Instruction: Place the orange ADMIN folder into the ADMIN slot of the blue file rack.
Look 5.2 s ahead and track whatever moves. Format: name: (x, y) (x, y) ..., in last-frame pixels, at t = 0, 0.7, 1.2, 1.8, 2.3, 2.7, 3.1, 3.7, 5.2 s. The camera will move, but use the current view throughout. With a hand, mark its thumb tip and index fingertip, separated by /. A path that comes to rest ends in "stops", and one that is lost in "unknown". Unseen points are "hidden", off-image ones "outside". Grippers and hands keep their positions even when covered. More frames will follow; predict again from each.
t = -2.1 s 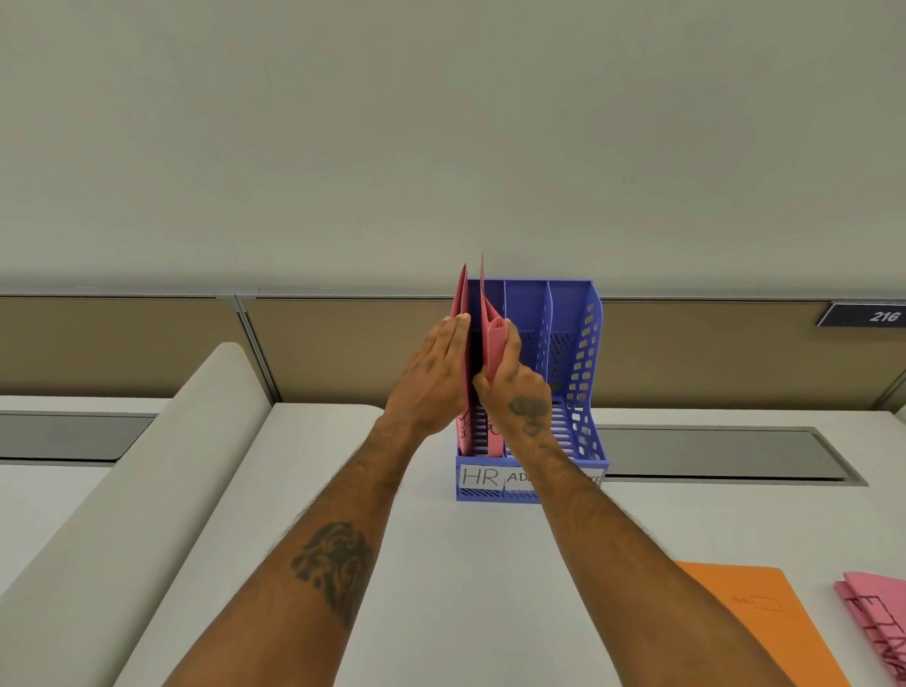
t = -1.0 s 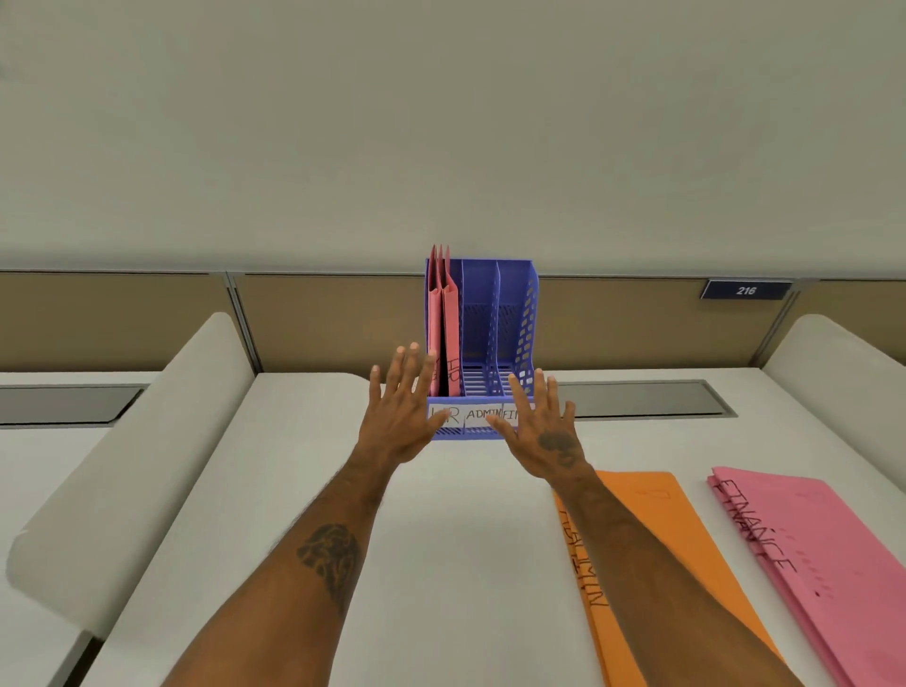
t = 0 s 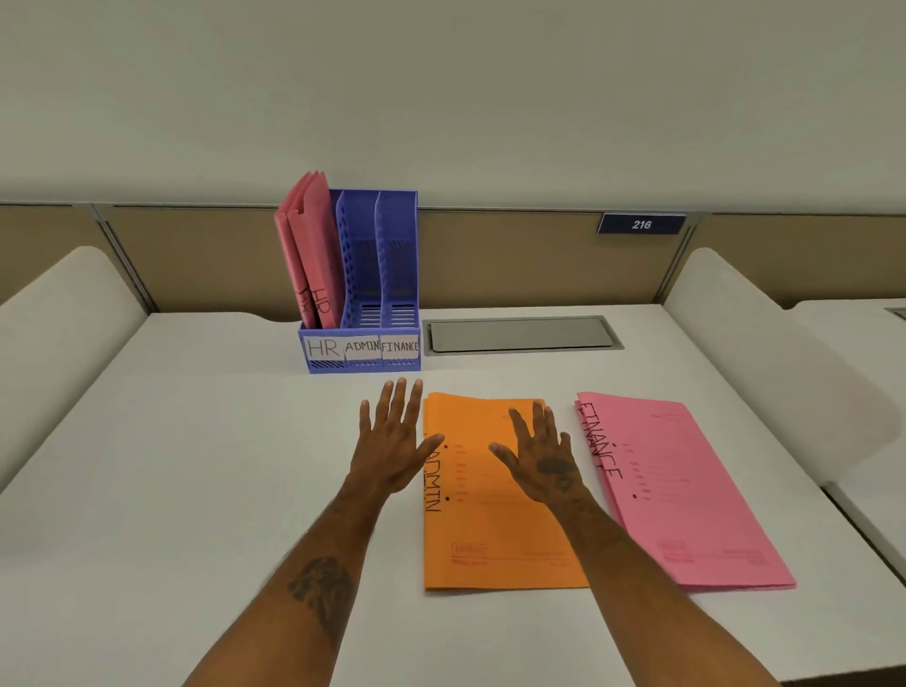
orange ADMIN folder: (498, 489) (498, 489) (499, 484) (482, 429) (408, 363) (355, 331) (322, 218) (337, 212) (343, 255)
left hand: (439, 434)/(412, 382) (458, 484)/(423, 456) (463, 464)/(439, 459) (451, 400)/(440, 391) (391, 360)/(386, 347) (332, 308)/(329, 296) (295, 246)/(272, 186) (302, 257)/(292, 203) (295, 272)/(268, 215)
right hand: (495, 445)/(516, 409) (521, 491)/(542, 471) (524, 474)/(545, 470) (470, 359)/(489, 356) (385, 257)/(415, 252) (358, 217)/(380, 207) (323, 124)/(340, 87) (330, 161)/(343, 127) (320, 260)/(339, 221)

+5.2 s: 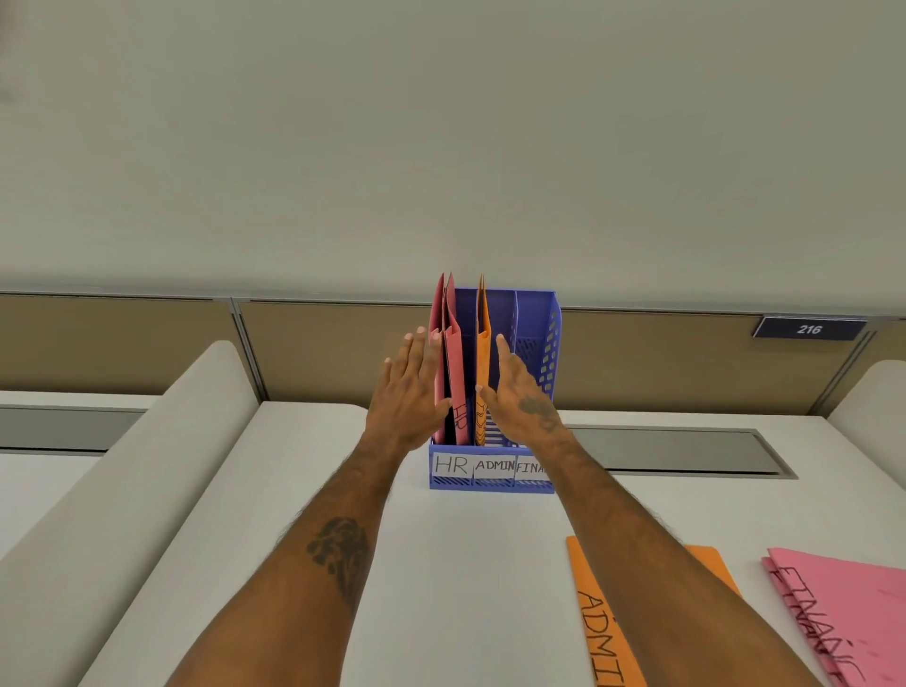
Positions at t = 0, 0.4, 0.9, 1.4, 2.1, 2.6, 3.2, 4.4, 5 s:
orange ADMIN folder: (623, 623) (623, 623) (623, 623) (623, 623) (623, 623) (654, 674) (662, 662) (568, 465) (540, 357)
left hand: (452, 395)/(431, 334) (462, 457)/(440, 394) (526, 536)/(502, 464) (628, 586)/(582, 512) (665, 671)/(604, 616) (659, 686)/(594, 641) (673, 646)/(617, 611) (620, 492)/(560, 437) (494, 385)/(487, 308)
right hand: (481, 384)/(502, 339) (495, 456)/(520, 402) (582, 544)/(605, 480) (684, 605)/(698, 547) (732, 677)/(740, 625) (743, 671)/(765, 646) (739, 665)/(754, 638) (609, 339)/(635, 299) (548, 259)/(572, 221)

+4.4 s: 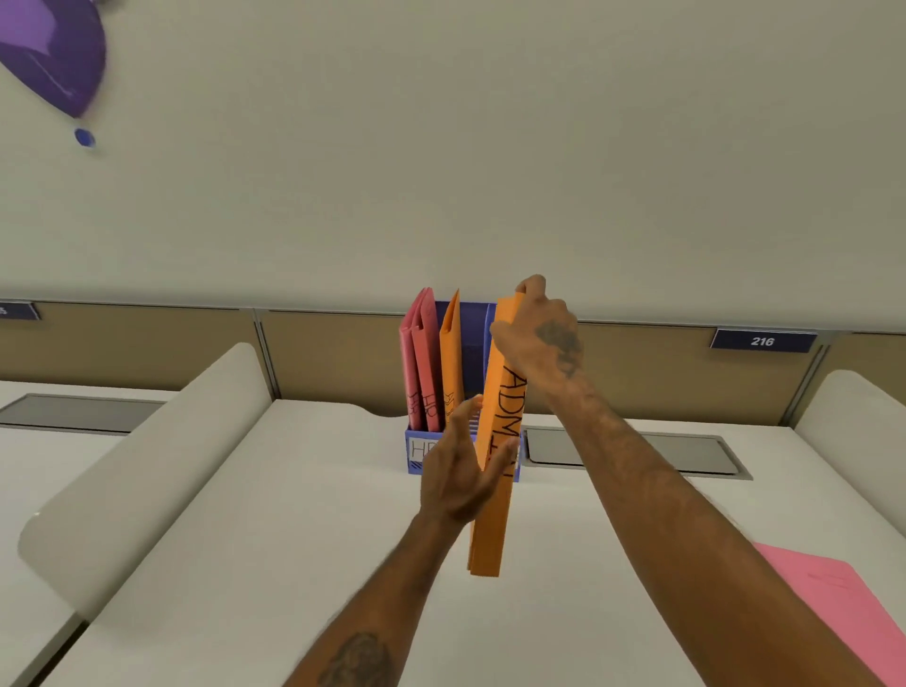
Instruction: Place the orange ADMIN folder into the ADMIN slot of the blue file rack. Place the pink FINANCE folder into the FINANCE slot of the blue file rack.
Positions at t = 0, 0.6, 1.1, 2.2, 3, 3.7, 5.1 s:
orange ADMIN folder: (498, 432) (480, 345) (463, 331) (466, 361) stops
left hand: (511, 434)/(474, 397) (448, 371)/(443, 309) (437, 366)/(437, 323) (436, 372)/(436, 326) (413, 437)/(399, 388) (487, 499)/(462, 441) (785, 642)/(728, 574)
right hand: (503, 319)/(524, 290) (475, 265)/(493, 237) (460, 273)/(475, 250) (447, 327)/(475, 319) (436, 446)/(470, 406) (525, 513)/(555, 465) (854, 667)/(878, 629)

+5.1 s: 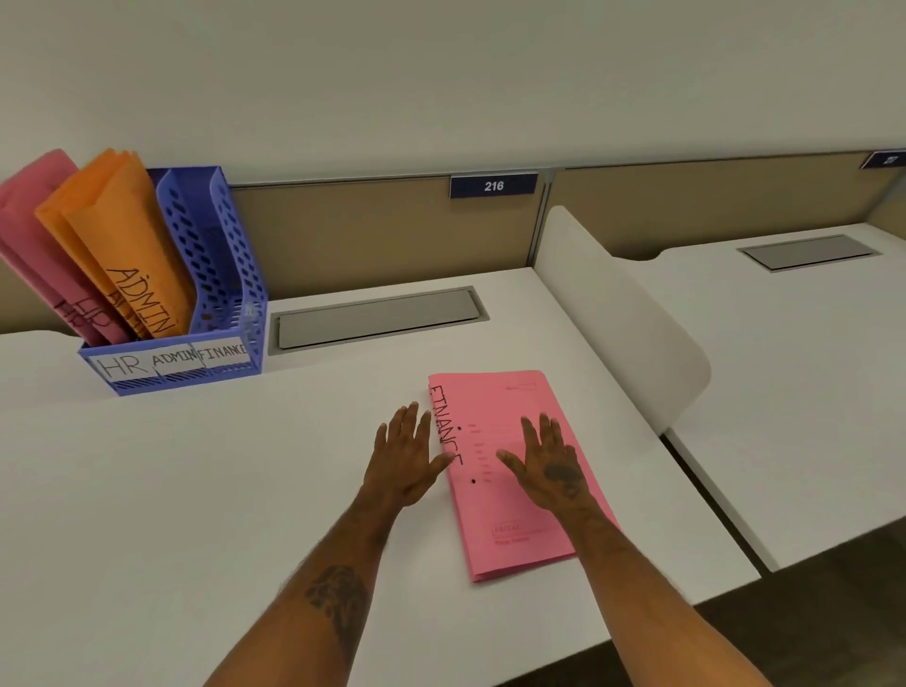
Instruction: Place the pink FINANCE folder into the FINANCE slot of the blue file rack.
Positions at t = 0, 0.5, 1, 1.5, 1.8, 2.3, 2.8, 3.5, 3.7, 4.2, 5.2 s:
pink FINANCE folder: (512, 467) (509, 467) (511, 458) (479, 421) (423, 418) (274, 466) (194, 441) (147, 280) (137, 268) (116, 222) (164, 241)
left hand: (451, 450)/(423, 408) (474, 456)/(446, 451) (488, 445)/(460, 437) (459, 411)/(445, 403) (409, 425)/(382, 408) (203, 501)/(172, 468) (97, 472)/(74, 436) (104, 325)/(73, 289) (105, 305)/(77, 273) (56, 221)/(13, 166) (91, 258)/(60, 195)
right hand: (500, 451)/(529, 416) (544, 449)/(565, 438) (569, 423)/(580, 421) (538, 395)/(552, 389) (482, 387)/(495, 381) (323, 436)/(352, 420) (183, 419)/(231, 397) (6, 146)/(50, 115) (7, 124)/(61, 106) outside/(12, 35) (102, 204)/(114, 172)

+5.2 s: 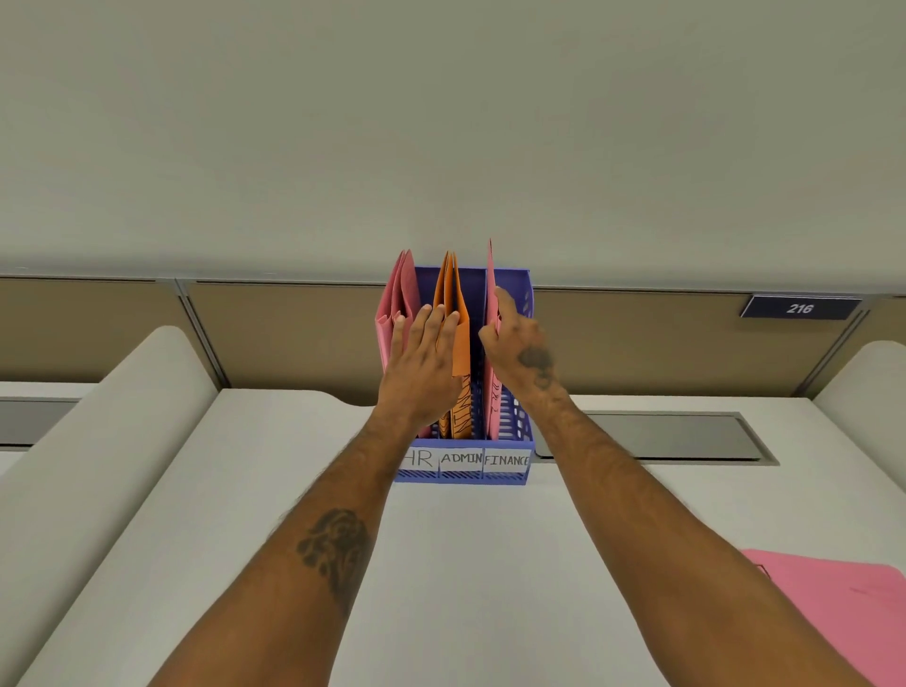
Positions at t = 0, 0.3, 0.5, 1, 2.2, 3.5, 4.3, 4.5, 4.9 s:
pink FINANCE folder: (842, 609) (842, 609) (842, 609) (842, 609) (842, 609) (842, 609) outside outside (782, 661)
left hand: (458, 368)/(451, 309) (457, 368)/(452, 308) (455, 370)/(452, 306) (469, 414)/(449, 344) outside/(563, 616) outside/(824, 644) outside outside/(815, 679) outside/(826, 666)
right hand: (487, 321)/(498, 290) (488, 335)/(498, 301) (485, 340)/(511, 297) (500, 420)/(530, 361) outside/(701, 627) outside outside outside outside

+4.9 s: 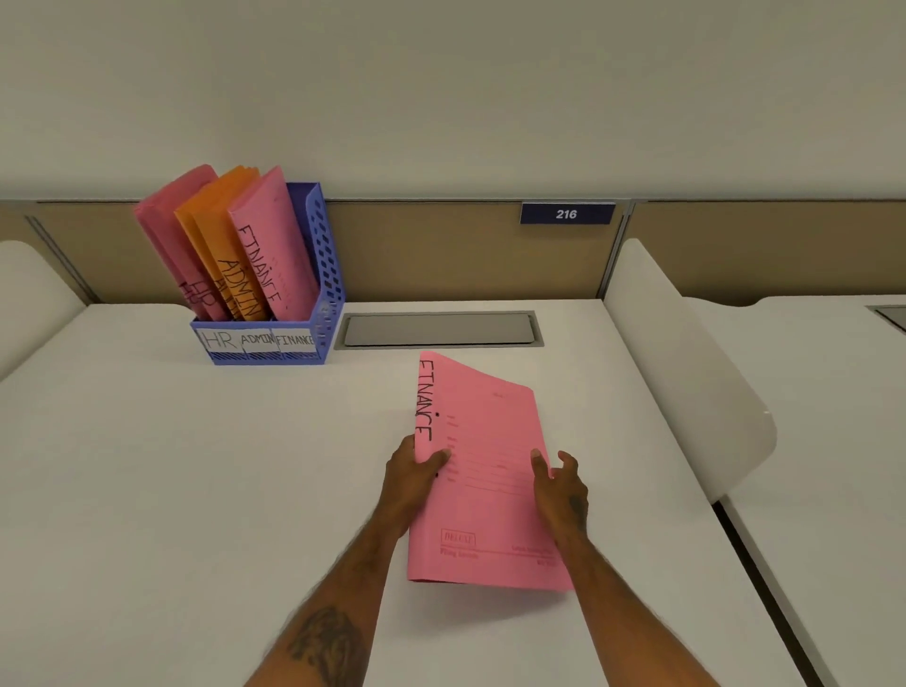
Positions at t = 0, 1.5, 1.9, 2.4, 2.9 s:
pink FINANCE folder: (484, 475) (206, 327) (219, 242) (231, 198) (249, 222)
left hand: (448, 448)/(435, 441) (163, 352)/(163, 315) (171, 254)/(138, 195) (236, 256)/(228, 196) (236, 258)/(230, 202)
right hand: (536, 454)/(562, 454) (169, 205)/(187, 170) (176, 129)/(182, 95) (211, 140)/(216, 111) (224, 174)/(240, 161)

